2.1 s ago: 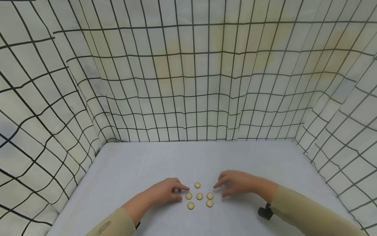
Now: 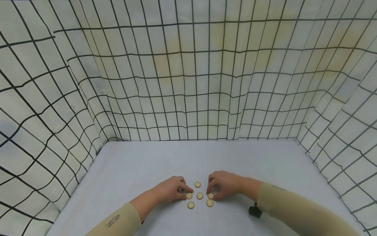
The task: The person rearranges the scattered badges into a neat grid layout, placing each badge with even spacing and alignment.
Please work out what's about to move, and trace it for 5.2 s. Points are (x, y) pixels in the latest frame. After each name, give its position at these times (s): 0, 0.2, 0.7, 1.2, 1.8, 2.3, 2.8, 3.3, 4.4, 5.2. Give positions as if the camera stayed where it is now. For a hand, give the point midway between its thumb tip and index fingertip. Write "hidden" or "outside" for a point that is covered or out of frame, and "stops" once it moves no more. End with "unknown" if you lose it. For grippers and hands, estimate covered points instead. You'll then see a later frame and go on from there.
round gold badge: (210, 195) (211, 195) (210, 186) (206, 172) (197, 162) stops
right hand: (203, 196) (202, 195) (203, 186) (198, 172) (189, 163) (189, 162) (188, 162) (189, 161) (201, 191) (202, 202)

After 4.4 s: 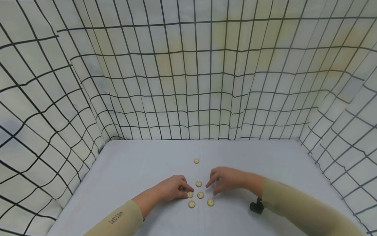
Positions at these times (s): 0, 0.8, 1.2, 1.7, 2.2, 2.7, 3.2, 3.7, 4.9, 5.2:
round gold badge: (210, 203) (210, 203) (210, 203) (211, 203) (211, 203) (211, 201) (211, 194) (212, 181) (207, 159) (206, 159)
right hand: (202, 190) (203, 201) (202, 202) (202, 202) (202, 202) (203, 201) (204, 193) (204, 181) (199, 161) (199, 160)

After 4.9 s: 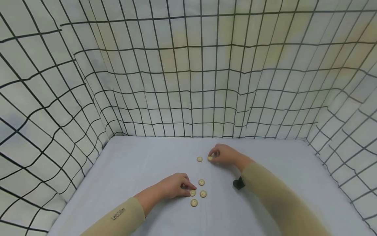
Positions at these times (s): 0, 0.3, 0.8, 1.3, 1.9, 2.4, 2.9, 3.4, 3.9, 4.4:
right hand: (202, 159) (202, 159) (202, 159) (202, 158) (205, 165) (208, 176) (202, 180) (196, 182) stops

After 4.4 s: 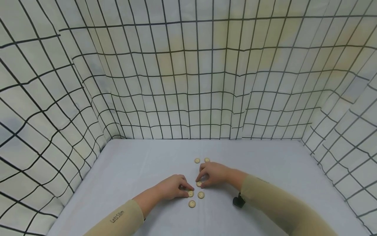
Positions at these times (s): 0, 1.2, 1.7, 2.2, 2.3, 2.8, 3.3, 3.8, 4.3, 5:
round gold badge: (199, 184) (204, 176) (212, 164) (217, 158) stops
right hand: (192, 184) (197, 176) (205, 164) (209, 158) (209, 158) (209, 159) (209, 160) (209, 159) (207, 164) (199, 185)

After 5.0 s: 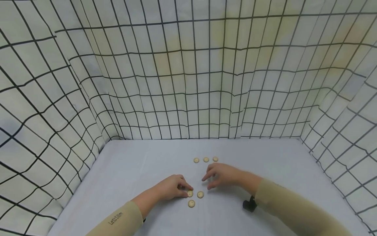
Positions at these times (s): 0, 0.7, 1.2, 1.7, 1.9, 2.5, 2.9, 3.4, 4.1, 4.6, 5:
round gold badge: (200, 195) (200, 195) (200, 194) (201, 195) (201, 195) (201, 193) (204, 187) (212, 174) (218, 167) stops
right hand: (198, 185) (193, 193) (192, 195) (193, 196) (193, 196) (194, 193) (196, 188) (205, 175) (209, 168) stops

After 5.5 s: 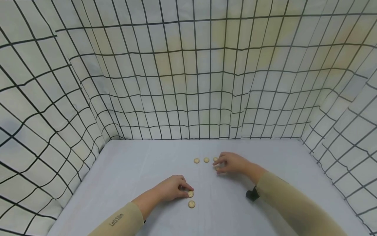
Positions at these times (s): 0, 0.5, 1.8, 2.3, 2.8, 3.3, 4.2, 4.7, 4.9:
round gold badge: (191, 204) (191, 204) (191, 204) (191, 204) (191, 204) (191, 204) (192, 204) (195, 198) (197, 195)
right hand: (208, 169) (198, 181) (186, 203) (185, 204) (185, 204) (184, 204) (185, 204) (188, 198) (190, 195)

